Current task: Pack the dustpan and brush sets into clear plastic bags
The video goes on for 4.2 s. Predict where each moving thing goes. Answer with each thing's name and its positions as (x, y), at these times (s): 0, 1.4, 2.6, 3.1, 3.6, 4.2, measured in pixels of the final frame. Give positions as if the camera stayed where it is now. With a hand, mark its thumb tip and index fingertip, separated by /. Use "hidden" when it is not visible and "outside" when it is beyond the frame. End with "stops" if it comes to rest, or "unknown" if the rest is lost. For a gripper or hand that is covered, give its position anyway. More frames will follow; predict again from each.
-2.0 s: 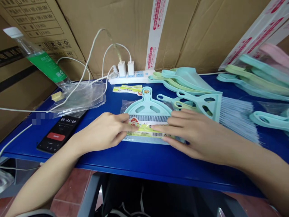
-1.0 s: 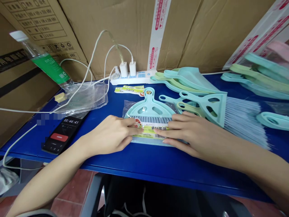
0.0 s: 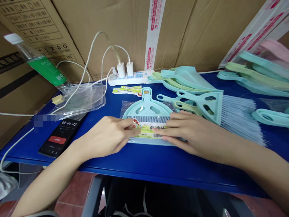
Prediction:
left hand: (127, 132)/(140, 133) (114, 127)/(125, 134) (118, 126)/(121, 132) (118, 126)/(120, 132) (118, 125)/(121, 131) (120, 122)/(118, 128)

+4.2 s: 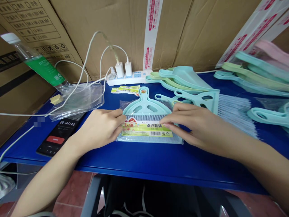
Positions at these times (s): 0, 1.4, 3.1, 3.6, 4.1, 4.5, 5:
bagged light blue dustpan and brush set: (145, 119) (146, 119) hidden hidden outside stops
left hand: (118, 121)/(117, 127) (121, 121)/(116, 124) (130, 129)/(124, 136) (132, 129)/(125, 135) (131, 128)/(125, 134) (132, 127)/(125, 134) (139, 129)/(128, 134)
right hand: (166, 121)/(161, 128) (174, 121)/(161, 106) unknown

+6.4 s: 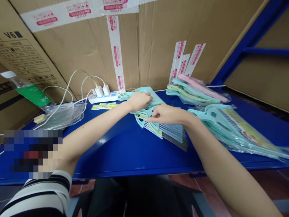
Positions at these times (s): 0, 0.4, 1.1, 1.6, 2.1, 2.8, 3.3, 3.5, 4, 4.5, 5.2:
light blue dustpan: (151, 96) (146, 96) (115, 115) (113, 129) (116, 139) (119, 144) (119, 142) (121, 147) stops
light blue hand brush: (161, 121) (162, 117) (157, 114) (152, 115) (134, 119) (119, 129) (114, 136) (114, 140) stops
left hand: (146, 104)/(147, 104) (142, 101)/(140, 103) (105, 129)/(106, 132) (105, 140)/(102, 149) (109, 155)/(102, 160) (99, 120)/(101, 132) (103, 133)/(106, 134) (103, 134)/(106, 135) (104, 134)/(107, 135) (106, 135)/(108, 134) (104, 138)/(108, 135)
right hand: (143, 120)/(160, 123) (148, 120)/(160, 120) (146, 114)/(158, 116) (140, 112)/(151, 119) (126, 126)/(137, 134) (112, 139)/(120, 143) (102, 148)/(111, 153) (106, 145)/(109, 144) (107, 152)/(107, 131) (108, 152)/(106, 130) (108, 153)/(105, 133)

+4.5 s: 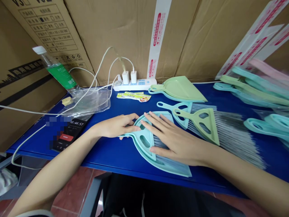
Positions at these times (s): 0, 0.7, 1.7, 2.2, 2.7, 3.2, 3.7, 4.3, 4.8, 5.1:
left hand: (142, 129)/(141, 127) (141, 133)/(141, 128) (140, 131)/(142, 128) (139, 131)/(141, 130) (140, 131)/(142, 127) (139, 131)/(142, 126) (140, 132)/(142, 125) (138, 134)/(143, 127) (136, 135)/(143, 126) (133, 132)/(140, 125)

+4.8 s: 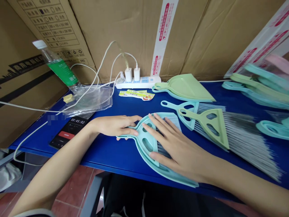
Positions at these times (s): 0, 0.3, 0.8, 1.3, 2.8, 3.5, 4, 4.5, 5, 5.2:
light blue dustpan: (158, 148) (154, 147) (152, 144) stops
light blue hand brush: (155, 140) (150, 140) (148, 138) stops
yellow-green label card: (136, 95) (136, 95) (136, 95) (136, 95) (138, 100) (136, 100) (161, 135) (164, 143) (167, 144) (168, 144)
left hand: (139, 134)/(146, 126) (136, 132)/(143, 124) (135, 130)/(144, 125) (137, 118)/(138, 112) (141, 110)/(146, 103) (136, 105)/(139, 109) (157, 148)/(154, 155) (161, 166)/(159, 166) (165, 164)/(165, 155) (165, 159)/(163, 151)
right hand: (148, 151)/(139, 125) (149, 153)/(142, 123) (166, 124)/(152, 121) (166, 118)/(156, 123) (164, 118)/(160, 122) (163, 120)/(160, 120) (164, 117)/(162, 123) (166, 116)/(165, 122) (168, 114)/(164, 118) (169, 114)/(164, 118)

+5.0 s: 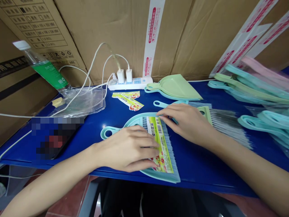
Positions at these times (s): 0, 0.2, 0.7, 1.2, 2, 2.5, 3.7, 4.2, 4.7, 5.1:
left hand: (159, 165)/(159, 155) (158, 159)/(156, 152) (158, 159)/(155, 152) (158, 162)/(157, 153) (158, 166)/(159, 149) (158, 166)/(161, 148) (157, 167)/(160, 151) (158, 168)/(159, 152) (136, 121)/(134, 121) (130, 121)/(132, 118)
right hand: (160, 114)/(156, 118) (161, 115)/(157, 119) (160, 116)/(157, 119) (159, 118)/(156, 121) (159, 118)/(156, 120) (159, 119)/(155, 119) (156, 124)/(150, 128) (155, 127)/(150, 129) (153, 130)/(148, 126) (153, 132)/(148, 126)

